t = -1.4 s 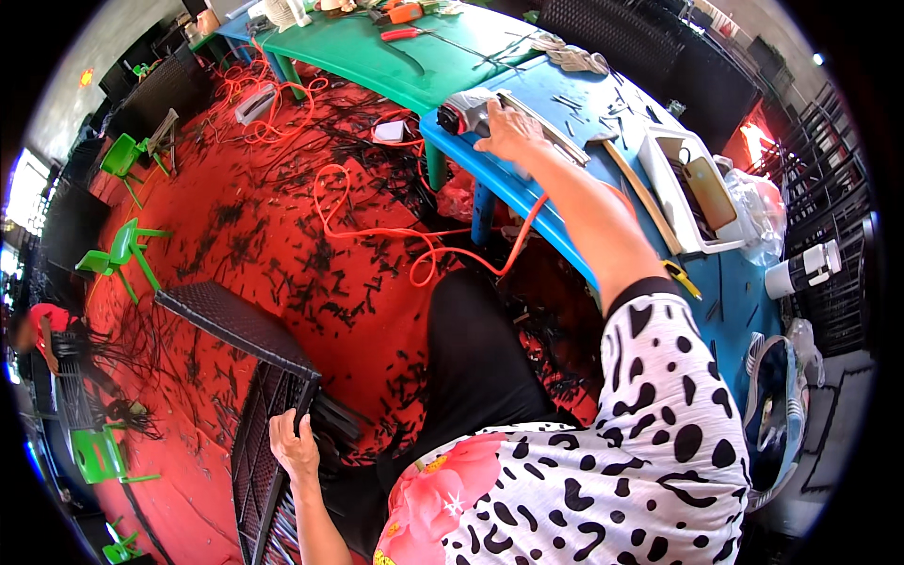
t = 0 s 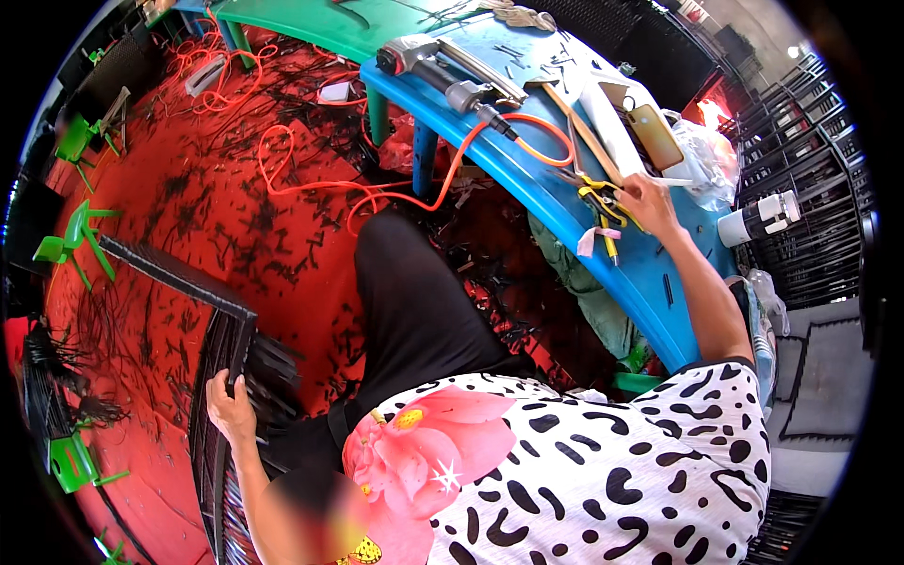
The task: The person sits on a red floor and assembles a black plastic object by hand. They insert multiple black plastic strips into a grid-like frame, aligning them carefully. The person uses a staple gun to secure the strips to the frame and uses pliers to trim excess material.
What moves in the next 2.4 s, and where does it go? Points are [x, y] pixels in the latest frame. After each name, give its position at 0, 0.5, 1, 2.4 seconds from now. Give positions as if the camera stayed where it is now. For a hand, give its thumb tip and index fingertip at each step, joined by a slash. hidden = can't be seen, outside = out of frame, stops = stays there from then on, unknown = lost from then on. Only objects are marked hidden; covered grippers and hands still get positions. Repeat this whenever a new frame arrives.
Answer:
black woven plastic frame: [226, 339] [215, 356] [206, 393] [207, 369]
yellow-handled cutting pliers: [607, 236] [637, 229] [597, 178] [284, 351]
right hand: [615, 199]/[624, 185] [660, 257]/[650, 207] [640, 188]/[624, 155] [286, 359]/[310, 355]

